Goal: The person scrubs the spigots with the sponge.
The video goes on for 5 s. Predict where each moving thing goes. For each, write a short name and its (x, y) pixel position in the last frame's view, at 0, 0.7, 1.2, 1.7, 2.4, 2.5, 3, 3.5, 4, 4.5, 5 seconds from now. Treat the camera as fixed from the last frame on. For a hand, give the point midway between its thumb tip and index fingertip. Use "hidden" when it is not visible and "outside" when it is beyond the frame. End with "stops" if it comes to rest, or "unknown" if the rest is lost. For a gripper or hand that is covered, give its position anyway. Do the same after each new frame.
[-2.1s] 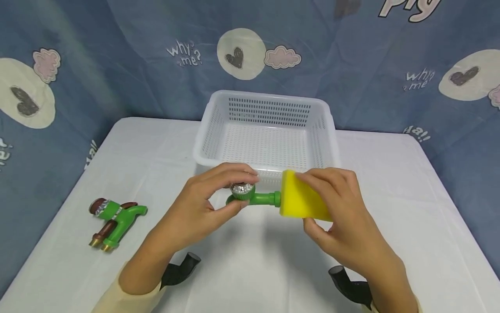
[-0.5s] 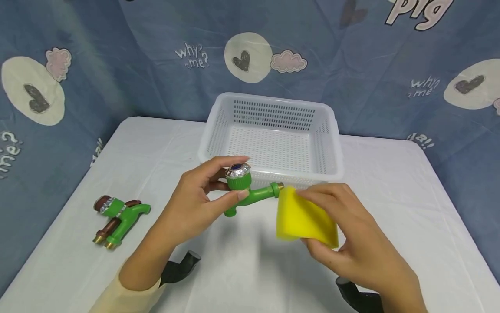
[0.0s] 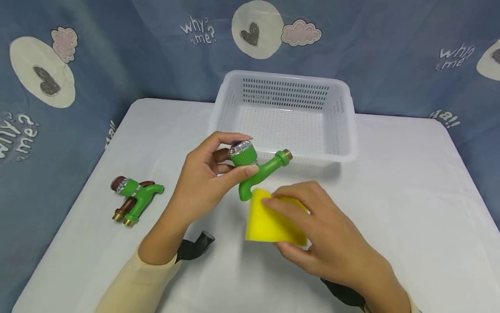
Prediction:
green spigot with blue-centered chrome cap: (258, 174) (261, 176) (264, 170) (261, 172) (256, 168) (256, 167) (253, 164) (253, 164) (255, 170) (267, 175) (267, 177)
yellow sponge: (272, 221) (262, 221) (269, 209) (263, 214) (263, 218) (268, 219) (278, 204) (286, 182) (299, 181) (310, 175) (303, 179)
left hand: (245, 157) (247, 157) (245, 157) (244, 155) (238, 148) (237, 146) (235, 144) (234, 142) (246, 154) (263, 169) (263, 168)
right hand: (266, 216) (260, 216) (266, 210) (261, 218) (263, 217) (266, 218) (277, 203) (285, 183) (292, 186) (303, 179) (297, 183)

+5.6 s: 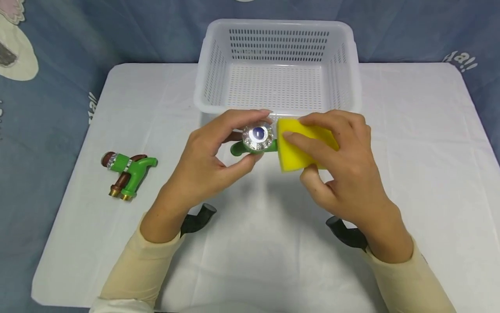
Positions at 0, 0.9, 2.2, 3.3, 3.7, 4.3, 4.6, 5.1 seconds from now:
green spigot with blue-centered chrome cap: (258, 143) (256, 148) (257, 159) (265, 154) (262, 154) (261, 143) (248, 130) (244, 120)
yellow sponge: (301, 146) (293, 143) (292, 156) (314, 140) (299, 146) (305, 156) (294, 143) (261, 172)
left hand: (255, 136) (255, 132) (261, 138) (263, 138) (262, 140) (254, 130) (242, 116) (223, 110)
right hand: (299, 148) (290, 150) (287, 162) (307, 142) (295, 147) (300, 149) (289, 141) (254, 174)

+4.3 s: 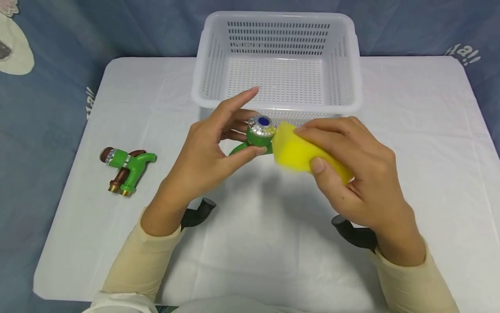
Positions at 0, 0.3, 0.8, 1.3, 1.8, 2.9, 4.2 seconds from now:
green spigot with blue-centered chrome cap: (259, 138) (247, 126) (243, 116) (241, 114) (232, 109) (244, 115) (244, 115)
yellow sponge: (303, 151) (293, 139) (259, 167) (272, 151) (260, 163) (271, 166) (270, 155)
left hand: (253, 125) (240, 111) (221, 105) (214, 100) (201, 94) (212, 101) (212, 102)
right hand: (299, 144) (287, 137) (252, 169) (262, 150) (253, 161) (270, 164) (265, 157)

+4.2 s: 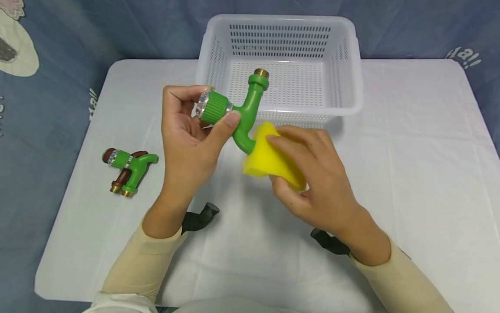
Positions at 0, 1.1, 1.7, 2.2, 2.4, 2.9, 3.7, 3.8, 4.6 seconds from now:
green spigot with blue-centered chrome cap: (245, 116) (241, 111) (250, 117) (260, 124) (262, 126) (261, 125) (253, 115) (251, 113) (262, 120)
yellow sponge: (271, 156) (269, 151) (273, 155) (281, 162) (281, 165) (282, 163) (288, 153) (292, 152) (275, 166)
left hand: (214, 103) (213, 103) (220, 110) (233, 119) (237, 121) (235, 120) (222, 109) (221, 109) (234, 112)
right hand: (266, 158) (267, 154) (261, 155) (267, 156) (268, 158) (269, 157) (278, 149) (280, 148) (265, 167)

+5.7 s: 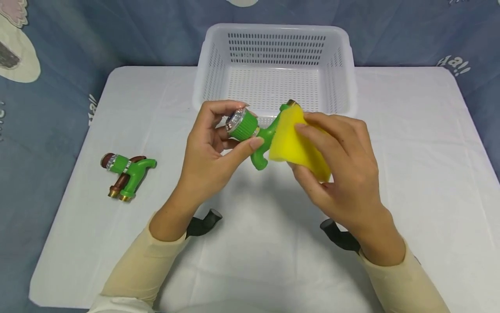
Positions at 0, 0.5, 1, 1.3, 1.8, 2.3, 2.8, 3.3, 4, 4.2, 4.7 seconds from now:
green spigot with blue-centered chrome cap: (264, 137) (261, 140) (255, 130) (261, 138) (256, 137) (260, 142) (259, 138) (259, 137) (259, 140) (260, 139) (259, 91)
yellow sponge: (297, 143) (296, 143) (274, 160) (326, 121) (280, 153) (282, 149) (284, 145) (282, 149) (281, 148) (303, 129) (351, 108)
left hand: (243, 126) (244, 128) (238, 124) (238, 125) (234, 124) (237, 125) (235, 122) (235, 120) (238, 121) (235, 117) (239, 68)
right hand: (290, 142) (288, 143) (271, 155) (311, 126) (276, 158) unknown

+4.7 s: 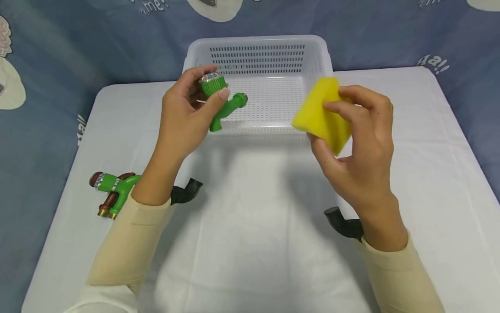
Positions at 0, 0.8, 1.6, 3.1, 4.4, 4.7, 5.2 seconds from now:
green spigot with blue-centered chrome cap: (223, 107) (234, 106) (216, 116) stops
yellow sponge: (323, 116) (320, 118) (321, 117) (313, 122) (267, 153) (285, 138) (273, 148)
green spigot with dark red cap: (123, 187) (123, 187) (123, 187) (126, 189) (232, 168) (232, 164) (232, 169)
left hand: (216, 82) (224, 107) (232, 104) (112, 184) (228, 166) stops
right hand: (316, 118) (311, 121) (314, 116) (304, 119) (256, 162) (274, 146) (258, 157)

